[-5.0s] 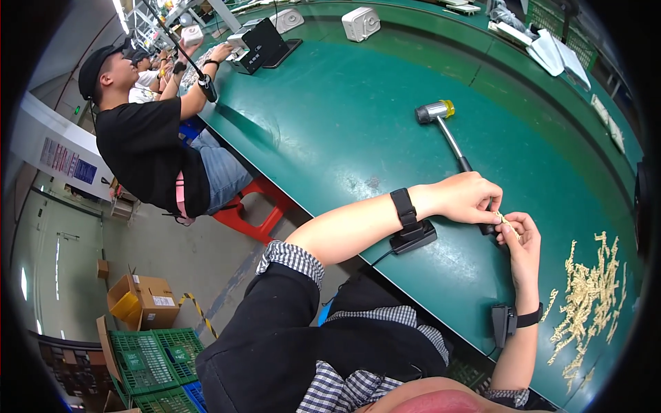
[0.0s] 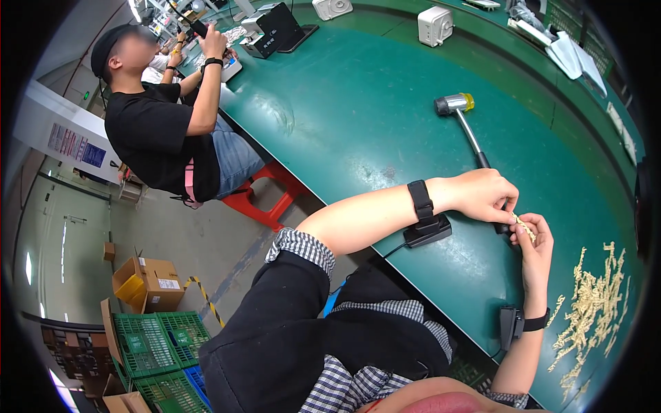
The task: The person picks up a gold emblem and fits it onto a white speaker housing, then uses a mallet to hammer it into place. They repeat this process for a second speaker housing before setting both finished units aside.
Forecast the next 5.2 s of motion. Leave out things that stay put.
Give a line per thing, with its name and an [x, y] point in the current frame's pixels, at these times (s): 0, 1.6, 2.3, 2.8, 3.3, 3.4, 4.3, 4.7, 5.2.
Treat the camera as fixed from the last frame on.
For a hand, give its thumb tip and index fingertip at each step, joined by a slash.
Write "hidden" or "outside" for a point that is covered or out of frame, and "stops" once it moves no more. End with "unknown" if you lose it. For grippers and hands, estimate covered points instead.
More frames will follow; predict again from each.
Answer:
gold script emblem: [525, 228] [526, 229] [527, 229] [526, 228] [523, 229] [521, 228] [528, 208] [556, 207] [567, 217]
white speaker housing: [435, 26] [435, 26] [435, 26] [435, 26] [435, 26] [435, 26] [505, 54] [594, 179] [597, 282]
left hand: [510, 223]/[503, 211] [508, 223]/[503, 212] [509, 225]/[503, 213] [509, 224]/[503, 212] [509, 223]/[500, 213] [506, 223]/[497, 213] [494, 48]/[471, 37] [549, 143]/[530, 117] [546, 181]/[559, 174]
right hand: [518, 223]/[519, 217] [518, 224]/[518, 217] [519, 224]/[520, 218] [517, 224]/[518, 218] [516, 226]/[516, 220] [515, 225]/[515, 219] [530, 207]/[525, 208] [556, 204]/[552, 200] [571, 220]/[564, 214]

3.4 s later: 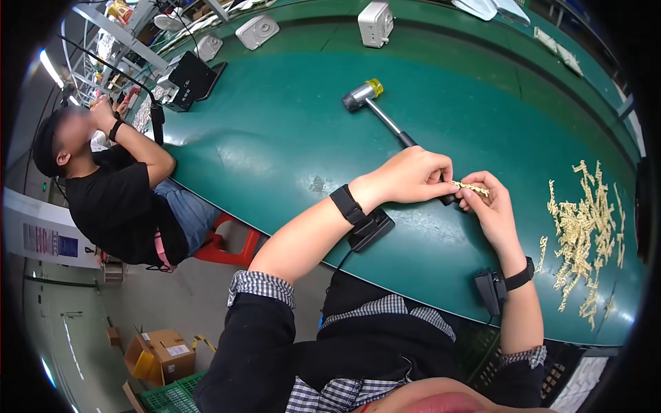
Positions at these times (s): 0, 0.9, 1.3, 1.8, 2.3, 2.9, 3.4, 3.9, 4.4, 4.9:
gold script emblem: [472, 189] [469, 167] [497, 152] [511, 155] [498, 145] [471, 153] [473, 152] [488, 133] [476, 133] [476, 133]
white speaker housing: [375, 24] [386, 26] [469, 95] [464, 166] [478, 170] [468, 166] [468, 162] [484, 147] [476, 144] [475, 143]
mallet with yellow-tipped head and black grip: [400, 133] [400, 133] [400, 133] [400, 133] [400, 133] [400, 133] [400, 133] [370, 148] [354, 153] [392, 113]
left hand: [453, 191]/[441, 184] [393, 22]/[368, 20] [471, 93]/[442, 76] [479, 133]/[493, 120] [482, 143]/[504, 143] [460, 146]/[484, 149] [443, 154]/[475, 154] [385, 169]/[381, 143] [333, 191]/[352, 192] [391, 197]/[387, 187]
right hand: [464, 189]/[463, 183] [474, 165]/[470, 168] [501, 151]/[495, 149] [522, 161]/[513, 158] [502, 173]/[511, 153] [486, 177]/[495, 151] [491, 179]/[489, 162] [501, 169]/[510, 150] [484, 164]/[511, 142] [486, 162]/[510, 147]

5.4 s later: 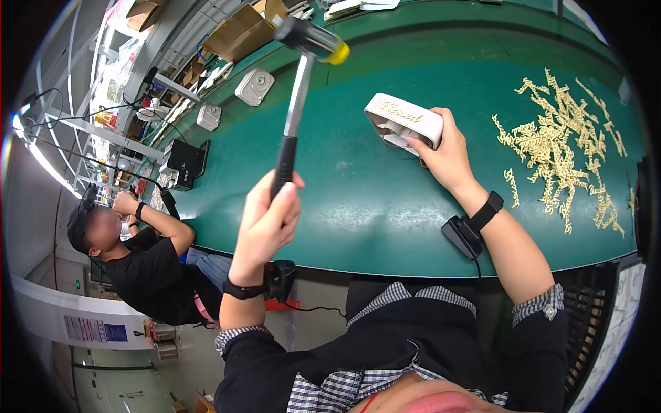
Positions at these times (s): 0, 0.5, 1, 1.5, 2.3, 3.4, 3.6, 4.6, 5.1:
white speaker housing: [403, 124] [403, 124] [403, 125] [399, 128] [396, 130] [390, 139] [401, 136] stops
mallet with yellow-tipped head and black grip: [290, 136] [302, 142] [298, 163] [293, 163] [269, 141] [352, 178] stops
gold script emblem: hidden hidden hidden hidden hidden hidden hidden [478, 110] [441, 137]
left hand: [292, 185]/[300, 187] [304, 197]/[309, 198] [316, 213]/[317, 211] [312, 209]/[315, 208] [296, 184]/[301, 188] [311, 153]/[311, 163] [299, 140]/[299, 142] stops
right hand: [411, 137]/[426, 116] [411, 138]/[427, 115] [412, 139]/[428, 115] [409, 141]/[423, 120] [406, 143]/[419, 120] [416, 137]/[417, 111] [487, 93]/[492, 78] [489, 102]/[484, 92] [448, 135]/[437, 130]

